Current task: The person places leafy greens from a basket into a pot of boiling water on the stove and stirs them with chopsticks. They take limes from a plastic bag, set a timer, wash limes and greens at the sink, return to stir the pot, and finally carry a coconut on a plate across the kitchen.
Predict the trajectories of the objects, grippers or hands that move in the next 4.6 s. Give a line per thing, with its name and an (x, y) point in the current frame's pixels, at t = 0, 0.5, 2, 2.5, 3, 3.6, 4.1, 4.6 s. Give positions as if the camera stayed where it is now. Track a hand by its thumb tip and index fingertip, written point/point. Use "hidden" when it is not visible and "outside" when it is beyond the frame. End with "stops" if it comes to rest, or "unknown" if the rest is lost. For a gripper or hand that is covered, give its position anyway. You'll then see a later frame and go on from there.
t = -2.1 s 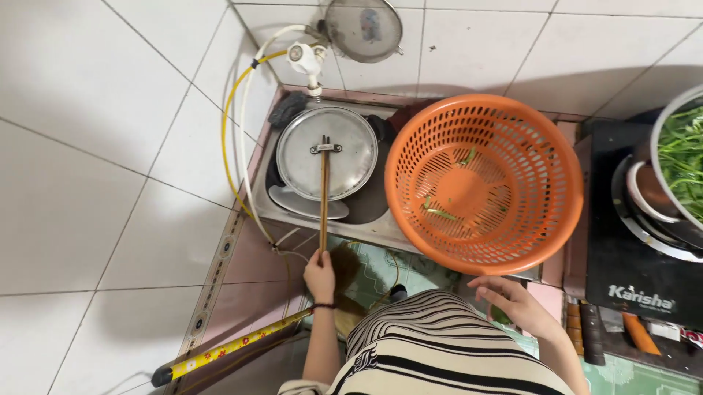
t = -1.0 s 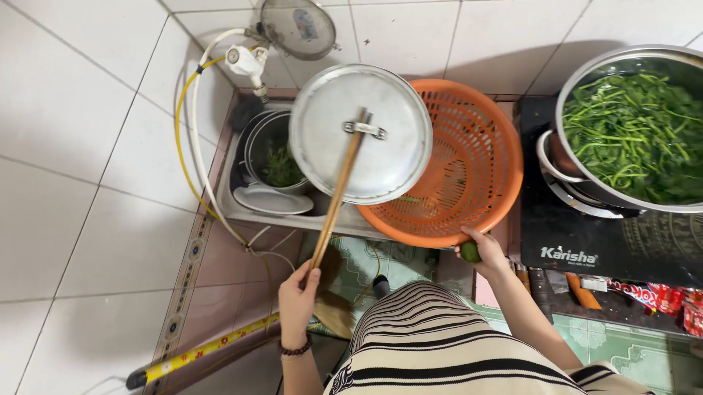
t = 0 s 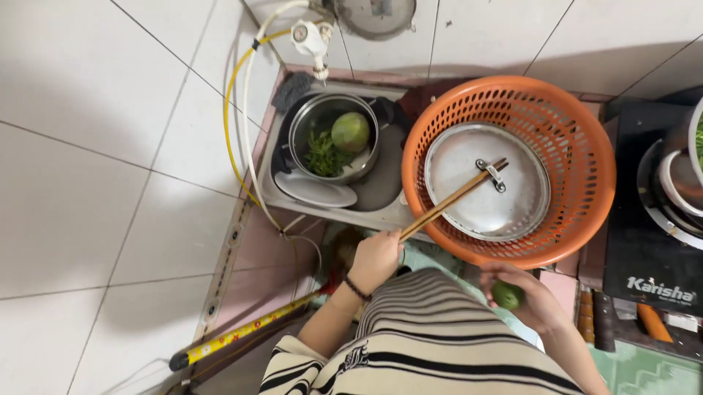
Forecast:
small green lime: (506, 294) (471, 283) (515, 375) (384, 225) (367, 211) (372, 226) (374, 232) (374, 233)
bunch of leafy green herbs: (324, 155) (324, 155) (346, 164) (357, 167) (358, 169) (361, 168) (358, 173) (356, 181)
left hand: (400, 246)/(398, 235) (398, 232)/(387, 207) (340, 164)/(342, 154) (352, 165)/(343, 147) (354, 172)/(349, 156) (349, 163)/(344, 158) (347, 162)/(343, 161) (345, 176)/(356, 167)
right hand: (506, 275)/(486, 269) (459, 266)/(446, 264) (495, 365)/(503, 332) (377, 218)/(377, 207) (363, 199)/(361, 195) (367, 213)/(368, 208) (371, 217)/(372, 213) (371, 217)/(372, 216)

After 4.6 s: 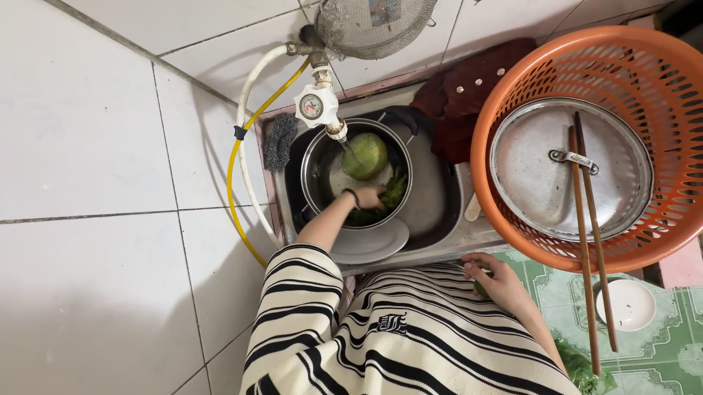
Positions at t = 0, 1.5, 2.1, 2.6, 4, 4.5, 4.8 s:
small green lime: (482, 285) (495, 305) (494, 302) (445, 238) hidden (339, 188) (339, 188)
bunch of leafy green herbs: (386, 197) (369, 157) (372, 195) (376, 198) (370, 198) (380, 220) (371, 211)
left hand: (381, 206)/(384, 188) (356, 152)/(359, 156) (350, 188)/(345, 182) (358, 184)/(347, 175) (340, 159)/(338, 153) (376, 219)/(373, 203) (362, 201)/(348, 188)
right hand: (468, 268)/(463, 262) (480, 283)/(475, 273) (480, 283)/(475, 272) (448, 228)/(437, 224) (381, 174)/(387, 174) (379, 215)/(382, 206) (382, 190)/(383, 178)

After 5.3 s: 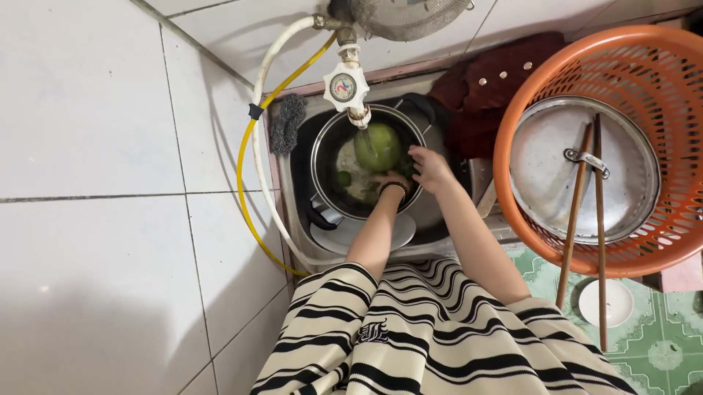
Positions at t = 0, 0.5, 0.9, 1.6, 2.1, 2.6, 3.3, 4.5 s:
bunch of leafy green herbs: (390, 181) (396, 185) (415, 147) (442, 157) (449, 157) (453, 150) (416, 150) (402, 191)
left hand: (414, 179)/(390, 171) (391, 187)/(392, 167) (411, 153)/(416, 119) (402, 144)/(402, 137) (393, 185)/(393, 185) (439, 203)/(437, 199) (387, 190)/(387, 167) (403, 208)/(397, 204)
right hand: (412, 151)/(410, 145) (415, 145)/(407, 143) (444, 123)/(404, 127) (441, 146)/(435, 145) (450, 142)/(446, 140) (455, 136)/(446, 137) (428, 126)/(420, 129) (403, 158)/(414, 170)

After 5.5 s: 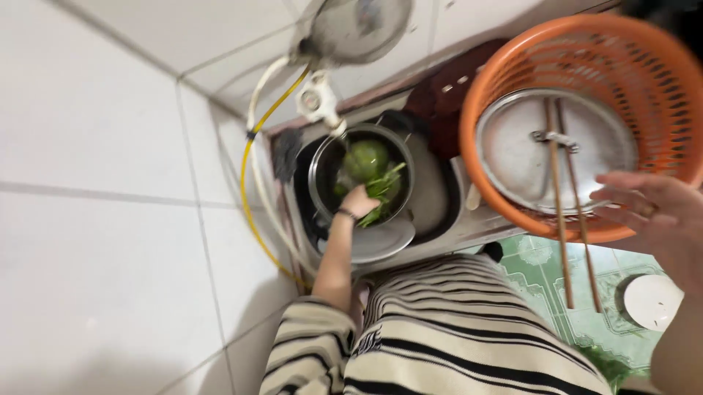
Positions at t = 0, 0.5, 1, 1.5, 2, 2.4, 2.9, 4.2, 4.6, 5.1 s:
round metal pot lid: (557, 150) (557, 150) (568, 143) (580, 112) (603, 134) (587, 155) (584, 154) (576, 140) stops
pair of long wooden chopsticks: (568, 204) (568, 204) (578, 187) (594, 173) (634, 186) (619, 197) (627, 209) (635, 181) stops
bunch of leafy green herbs: (380, 191) (347, 180) (340, 171) (339, 170) (446, 77) (539, 67) (537, 101) (523, 92) stops
left hand: (378, 201)/(371, 190) (354, 193)/(348, 182) (350, 188)/(346, 175) (350, 184)/(342, 173) (465, 99)/(463, 79) (550, 87)/(535, 66) (547, 85)/(545, 66) (379, 197)/(375, 189) (387, 181)/(388, 176) (376, 181)/(381, 172)
right hand: (657, 211)/(620, 185) (582, 258)/(551, 258) (582, 257)/(573, 273) (614, 268)/(598, 286) (677, 274)/(666, 296) (668, 268)/(665, 289) (679, 264)/(657, 281) (476, 227)/(475, 210) (477, 229)/(477, 214) (488, 225)/(489, 211)

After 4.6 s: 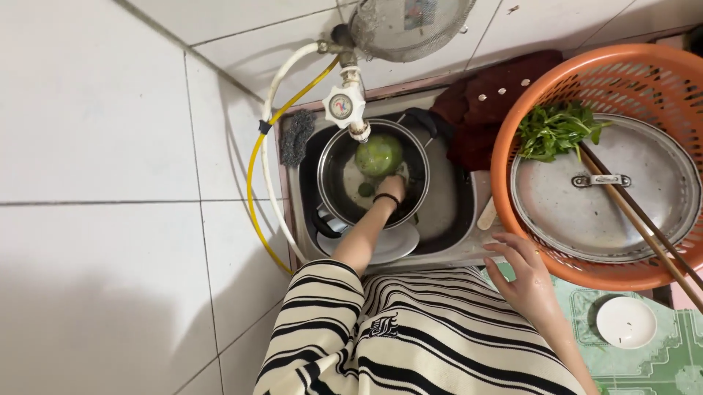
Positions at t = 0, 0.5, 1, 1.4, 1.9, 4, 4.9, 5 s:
small green lime: (366, 190) (366, 190) (366, 190) (366, 190) (381, 177) (395, 152) outside outside
left hand: (396, 184)/(398, 180) (387, 185)/(393, 177) (544, 111)/(548, 102) (370, 180)/(362, 176) (385, 179)/(388, 170) (403, 145)/(394, 142) outside outside
right hand: (486, 262)/(489, 247) (498, 261)/(501, 247) (508, 268)/(512, 254) (513, 265)/(515, 255) (506, 262)/(507, 253) outside outside outside

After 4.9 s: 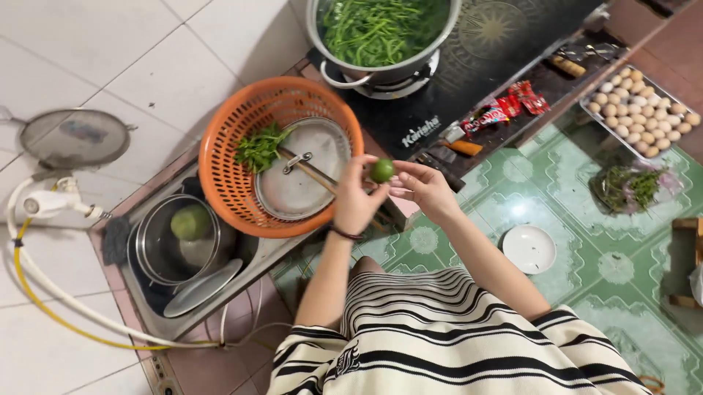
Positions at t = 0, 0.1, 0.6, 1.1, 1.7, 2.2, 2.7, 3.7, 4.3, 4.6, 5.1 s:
pair of long wooden chopsticks: (326, 182) (326, 182) (326, 182) (326, 182) (334, 212) (337, 204) (339, 208) (296, 279) (391, 177) (373, 114) (386, 33)
small green lime: (381, 170) (378, 175) (299, 150) (287, 138) (290, 139) (290, 139) (290, 139) (290, 139) (290, 139) (290, 139) hidden
left hand: (387, 181)/(373, 159) (386, 187)/(374, 164) (259, 234)/(246, 221) (235, 258)/(229, 250) (321, 221)/(338, 211) (356, 230)/(363, 215) (368, 228)/(362, 219) (291, 311)/(287, 320) (390, 171)/(393, 158) (401, 82)/(397, 72) outside/(443, 3)
right hand: (403, 174)/(393, 164) (391, 178)/(385, 165) (302, 161)/(302, 143) (293, 144)/(290, 126) (369, 218)/(376, 234) (374, 208)/(370, 210) (308, 179)/(309, 178) (391, 226)/(385, 225) (443, 150)/(417, 148) (475, 171)/(458, 167) (445, 51)/(434, 16)

